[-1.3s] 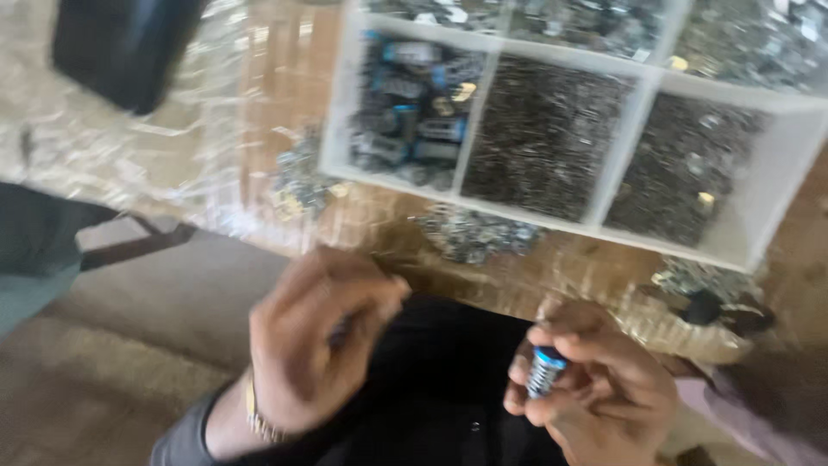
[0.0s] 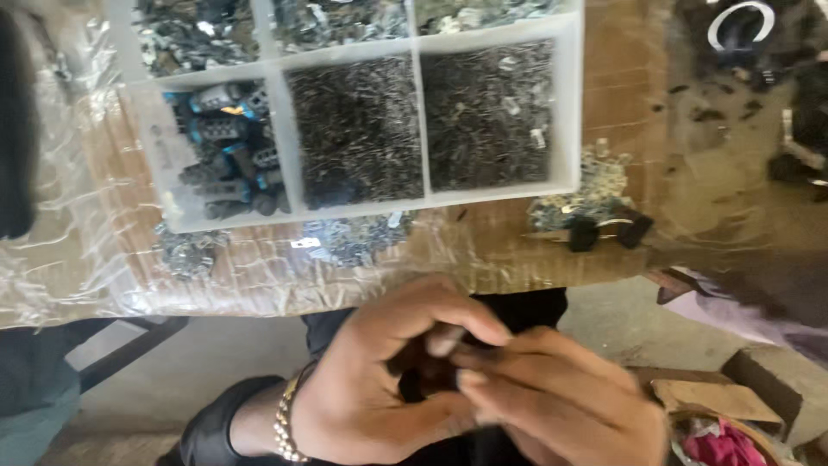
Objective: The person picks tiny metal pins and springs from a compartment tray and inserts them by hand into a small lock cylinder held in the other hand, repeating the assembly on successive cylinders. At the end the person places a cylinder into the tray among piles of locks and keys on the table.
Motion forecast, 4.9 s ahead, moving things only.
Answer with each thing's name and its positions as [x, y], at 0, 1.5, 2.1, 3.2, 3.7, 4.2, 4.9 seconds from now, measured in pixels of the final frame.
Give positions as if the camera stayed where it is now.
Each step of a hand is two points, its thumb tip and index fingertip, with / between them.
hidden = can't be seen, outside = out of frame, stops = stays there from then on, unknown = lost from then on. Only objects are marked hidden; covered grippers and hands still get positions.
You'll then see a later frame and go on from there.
grey lock cylinder with blue cap: hidden [423, 355] [460, 368] hidden hidden hidden [512, 318]
black-headed keys on a ring: [450, 347] [391, 339] [418, 375] [425, 389] [456, 427] [445, 407] [146, 384]
left hand: [476, 393]/[480, 343] [395, 375]/[372, 352] [386, 429]/[403, 393] [399, 451]/[406, 419] [423, 450]/[414, 437] [416, 435]/[415, 418] [307, 410]/[273, 381]
right hand: [467, 367]/[457, 345] [419, 358]/[433, 338] [473, 366]/[467, 357] [460, 377]/[452, 364] [474, 414]/[459, 394] [495, 396]/[479, 388] [510, 305]/[513, 292]

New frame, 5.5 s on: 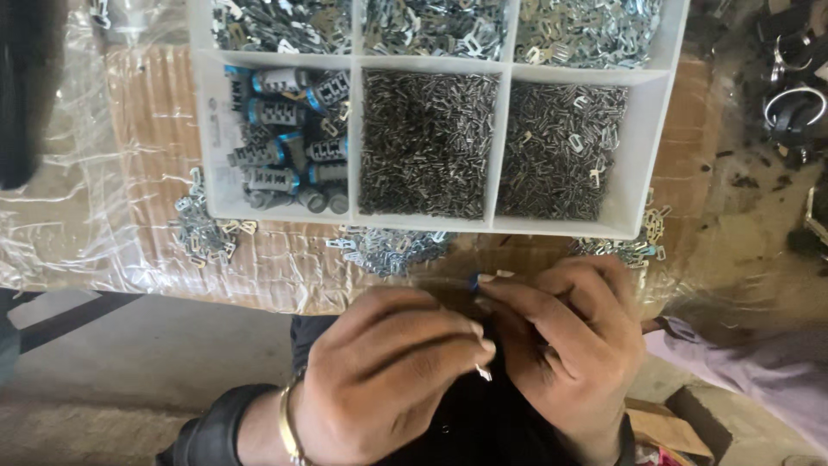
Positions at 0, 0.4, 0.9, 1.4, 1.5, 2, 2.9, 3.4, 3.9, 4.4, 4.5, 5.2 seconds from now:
grey lock cylinder with blue cap: [477, 282] [471, 285] [474, 285] [487, 278] [510, 287] [512, 349] hidden hidden hidden hidden hidden hidden
black-headed keys on a ring: [483, 370] [462, 346] [428, 366] [391, 389] [406, 382] [480, 350] [250, 448] hidden hidden hidden hidden hidden
left hand: [459, 358]/[472, 343] [483, 327]/[470, 320] [480, 343]/[489, 333] [419, 383]/[406, 370] [394, 389]/[390, 374] [465, 368]/[462, 356] [411, 411]/[390, 314] [311, 175]/[291, 119] [305, 167]/[303, 136] [380, 182]/[393, 132] [434, 203]/[459, 153] [413, 154]/[400, 95]
right hand: [498, 304]/[497, 278] [495, 310]/[494, 282] [501, 323]/[502, 287] [506, 294]/[514, 275] [520, 288]/[531, 274] [517, 349]/[525, 322] [437, 389]/[479, 330] [552, 223]/[602, 160] [492, 135]/[489, 75] [512, 167]/[498, 109] [516, 165]/[504, 120] [644, 107]/[671, 23]

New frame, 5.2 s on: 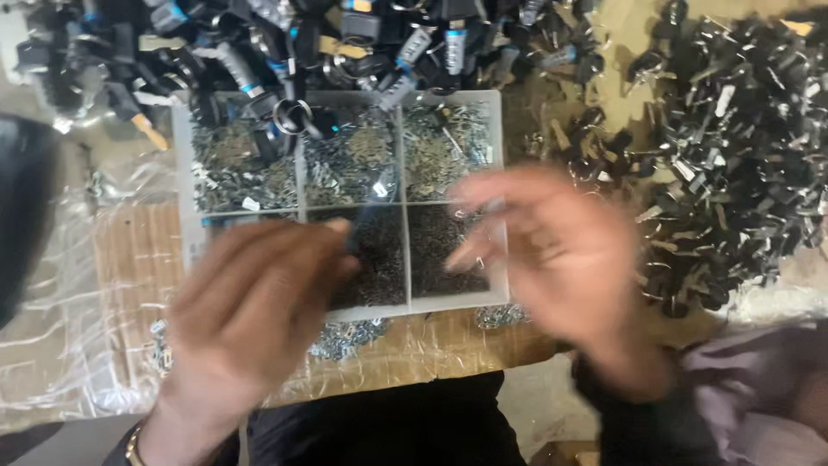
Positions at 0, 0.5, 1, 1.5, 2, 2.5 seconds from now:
blue-edged smartphone: hidden hidden hidden [763, 4] [736, 22] [716, 36]
right hand: [491, 221]/[491, 177] [769, 14]/outside outside outside outside outside

